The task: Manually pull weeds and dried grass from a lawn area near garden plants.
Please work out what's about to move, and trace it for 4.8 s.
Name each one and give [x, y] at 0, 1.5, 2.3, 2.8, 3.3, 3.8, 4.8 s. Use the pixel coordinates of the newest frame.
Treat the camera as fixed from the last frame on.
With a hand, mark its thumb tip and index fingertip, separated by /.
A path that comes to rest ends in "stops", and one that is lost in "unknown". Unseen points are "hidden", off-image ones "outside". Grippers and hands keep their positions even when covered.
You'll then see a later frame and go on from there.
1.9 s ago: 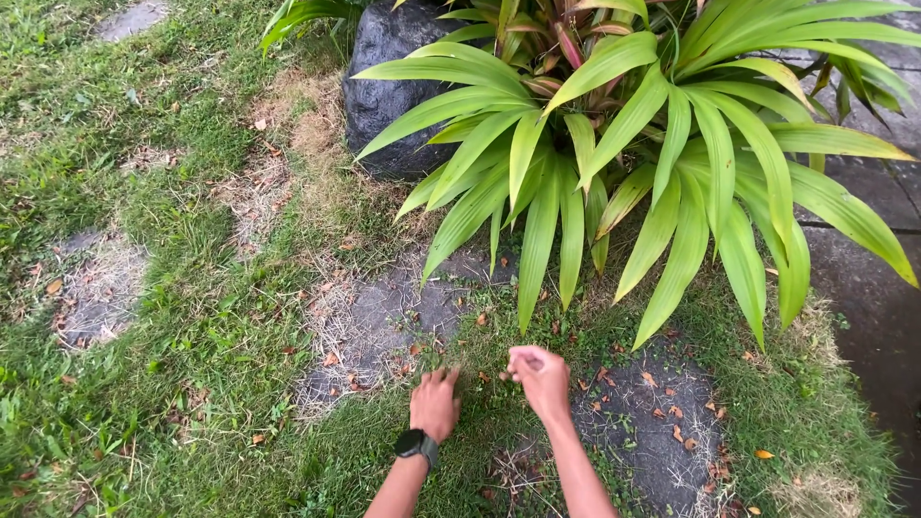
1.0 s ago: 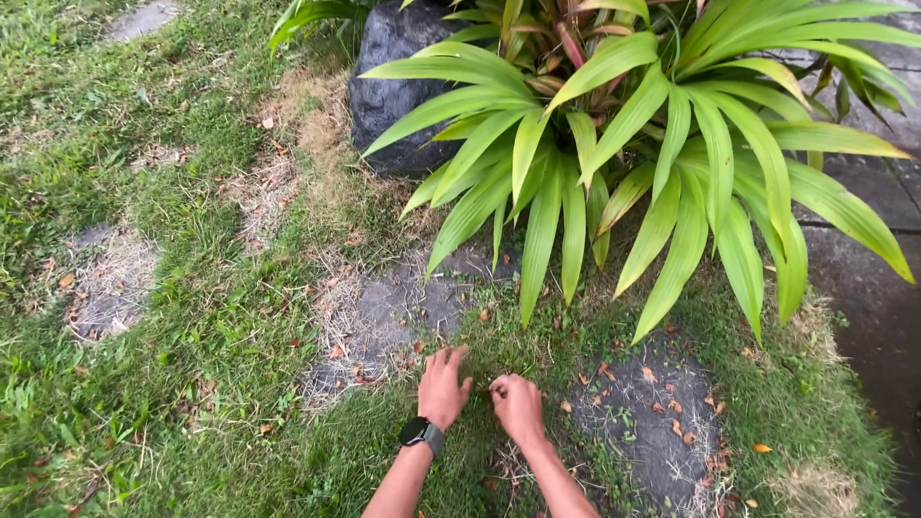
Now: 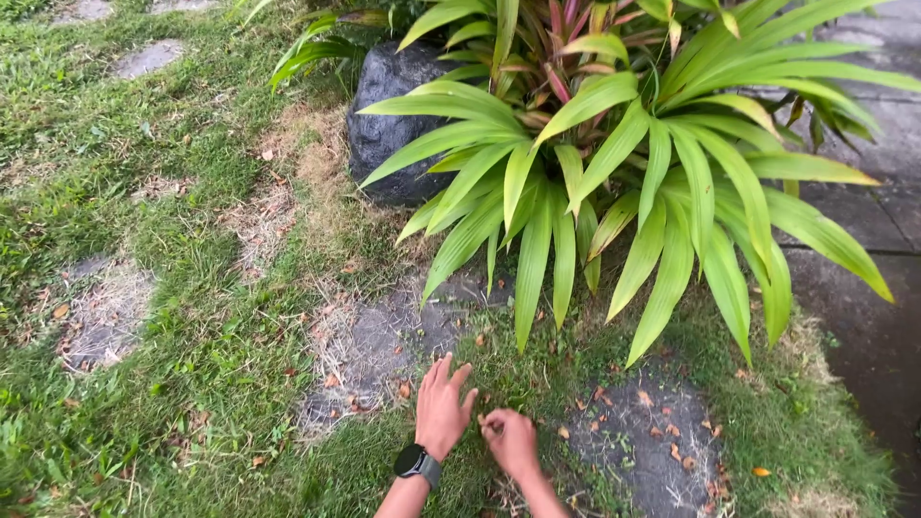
left hand: [472, 388]/[464, 363] [367, 443]/[368, 444] [399, 421]/[403, 418] [336, 452]/[337, 426] [354, 421]/[358, 417] [366, 398]/[369, 403] [328, 412]/[334, 404]
right hand: [489, 427]/[487, 421] [399, 406]/[400, 383] [417, 401]/[420, 380] [414, 413]/[410, 408] [382, 365]/[383, 351] [400, 407]/[395, 407] [354, 419]/[364, 396]

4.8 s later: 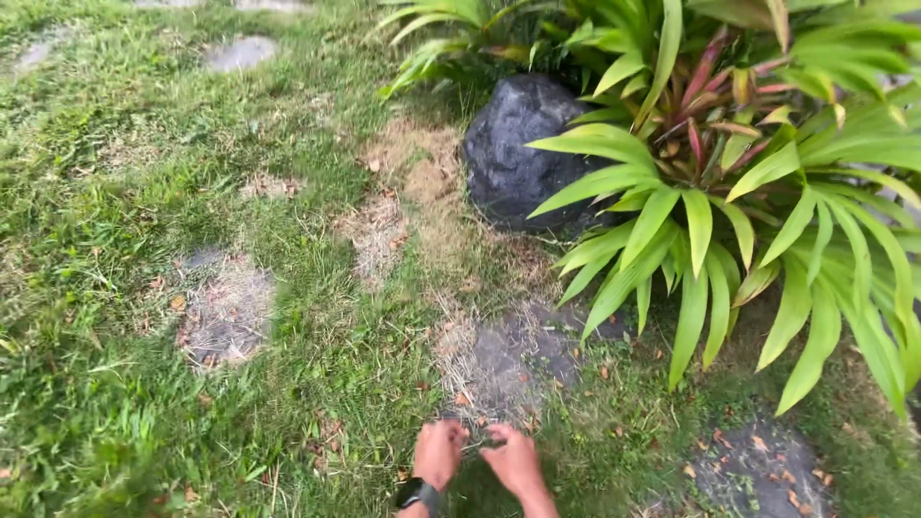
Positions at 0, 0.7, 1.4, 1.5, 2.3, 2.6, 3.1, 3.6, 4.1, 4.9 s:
left hand: [453, 431]/[458, 424] [416, 458]/[421, 453] [424, 422]/[414, 403] [413, 447]/[407, 420] [399, 388]/[402, 386] [414, 389]/[408, 370] [398, 398]/[406, 396] [397, 384]/[386, 368] [390, 415]/[399, 412] [430, 446]/[436, 430]
right hand: [481, 442]/[488, 419] [484, 400]/[481, 395] [463, 454]/[449, 460] [460, 431]/[449, 437] [425, 401]/[422, 382] [440, 363]/[434, 360] [441, 334]/[442, 319] [441, 378]/[436, 379] [491, 364]/[488, 341] [506, 388]/[496, 389]

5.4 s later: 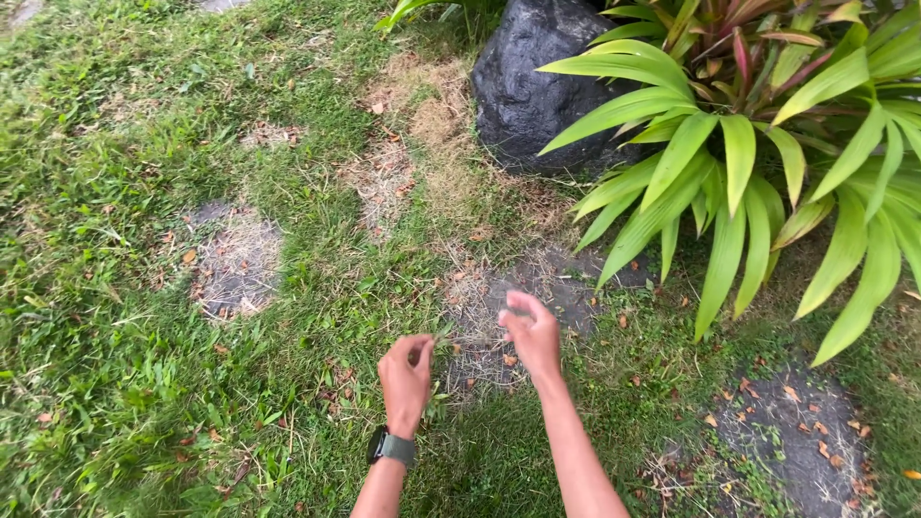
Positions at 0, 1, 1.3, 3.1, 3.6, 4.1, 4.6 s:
left hand: [428, 344]/[429, 340] [403, 410]/[397, 402] [387, 367]/[394, 366] [456, 374]/[455, 356] [482, 401]/[486, 402] [551, 382]/[550, 359] [512, 414]/[523, 421]
right hand: [502, 313]/[504, 292] [441, 281]/[436, 266] [450, 302]/[458, 271] [492, 396]/[492, 390] [530, 360]/[534, 337] [554, 415]/[548, 409] [627, 370]/[632, 344]

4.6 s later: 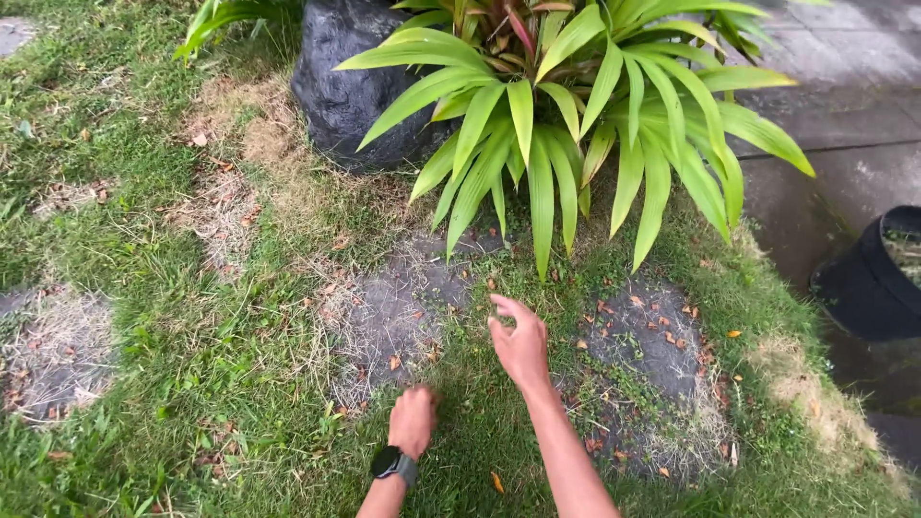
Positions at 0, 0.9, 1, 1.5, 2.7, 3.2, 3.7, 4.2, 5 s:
left hand: [416, 400]/[429, 403] [429, 409]/[434, 401] [428, 407]/[435, 402] [498, 363]/[492, 347] [524, 353]/[534, 358] [546, 414]/[544, 406] [520, 399]/[527, 386] [532, 388]/[535, 382] [493, 325]/[499, 317]
right hand: [491, 323]/[491, 300] [505, 323]/[504, 313] [504, 327]/[507, 314] [513, 403]/[503, 400] [558, 378]/[552, 373] [538, 364]/[535, 360] [547, 367]/[547, 365] [552, 380]/[547, 376] [565, 420]/[565, 403]

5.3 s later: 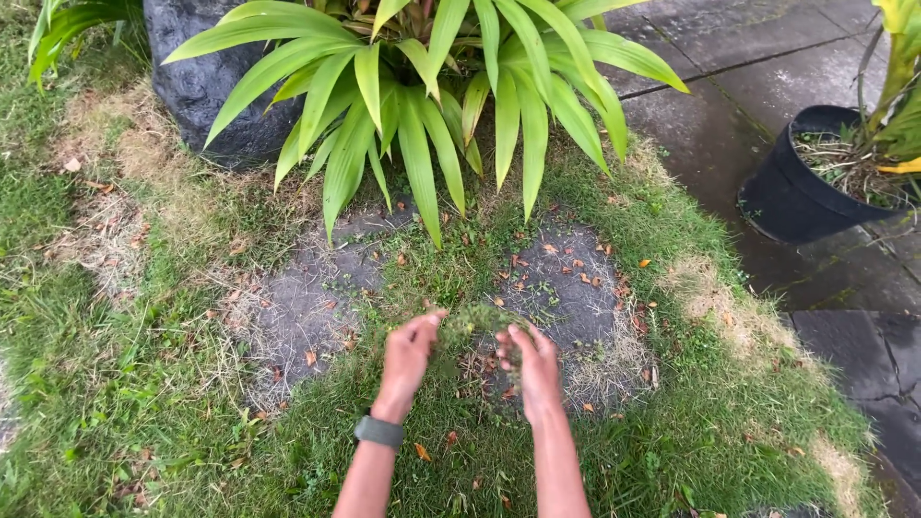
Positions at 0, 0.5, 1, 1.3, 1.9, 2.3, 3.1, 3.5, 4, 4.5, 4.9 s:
bunch of green weeds and grass: [473, 322] [529, 326] [569, 347] [481, 336] [387, 338] [417, 346] [431, 355] [459, 383] [432, 285] [412, 321] [424, 358]
left hand: [433, 322]/[446, 324] [509, 365]/[502, 338] [488, 367]/[482, 353] [491, 357]/[475, 342] [411, 341]/[415, 346] [433, 352]/[429, 356] [446, 366]/[432, 364] [462, 403]/[458, 389] [440, 308]/[449, 300] [428, 334]/[430, 340] [436, 369]/[434, 369]
right hand: [510, 332]/[502, 329] [527, 336]/[520, 334] [568, 360]/[582, 337] [476, 354]/[479, 333] [487, 415]/[484, 383] [497, 397]/[489, 398] [488, 381]/[494, 390] [476, 379]/[488, 392] [484, 351]/[487, 335] [487, 412]/[484, 415] [485, 380]/[489, 392]

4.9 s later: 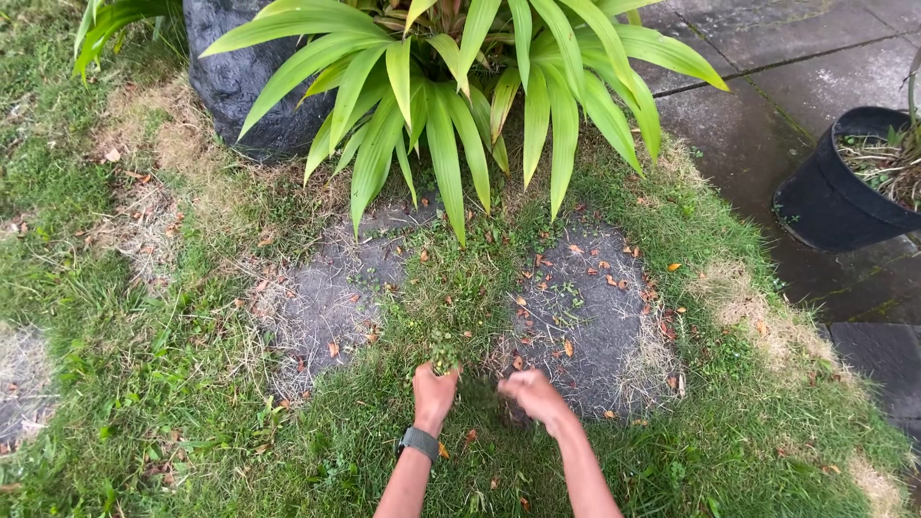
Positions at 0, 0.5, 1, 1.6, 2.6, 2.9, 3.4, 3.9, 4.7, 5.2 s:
bunch of green weeds and grass: [443, 354] [481, 381] [459, 348] [463, 313] [436, 344] [462, 362] [476, 392] [468, 390] [436, 352] [469, 294]
left hand: [455, 366]/[453, 366] [462, 393]/[468, 372] [461, 365]/[470, 364] [466, 322]/[477, 308] [452, 354]/[451, 361] [474, 378]/[473, 375] [461, 409]/[457, 395] [476, 412]/[463, 404] [443, 373]/[450, 374] [491, 307]/[485, 311]
right hand: [504, 379]/[508, 392] [550, 306]/[527, 316] [540, 348]/[524, 352] [538, 340]/[522, 333] [496, 370]/[495, 375] [491, 371]/[488, 374] [493, 393]/[489, 389] [485, 414]/[484, 422] [460, 353]/[460, 367] [525, 305]/[510, 313]

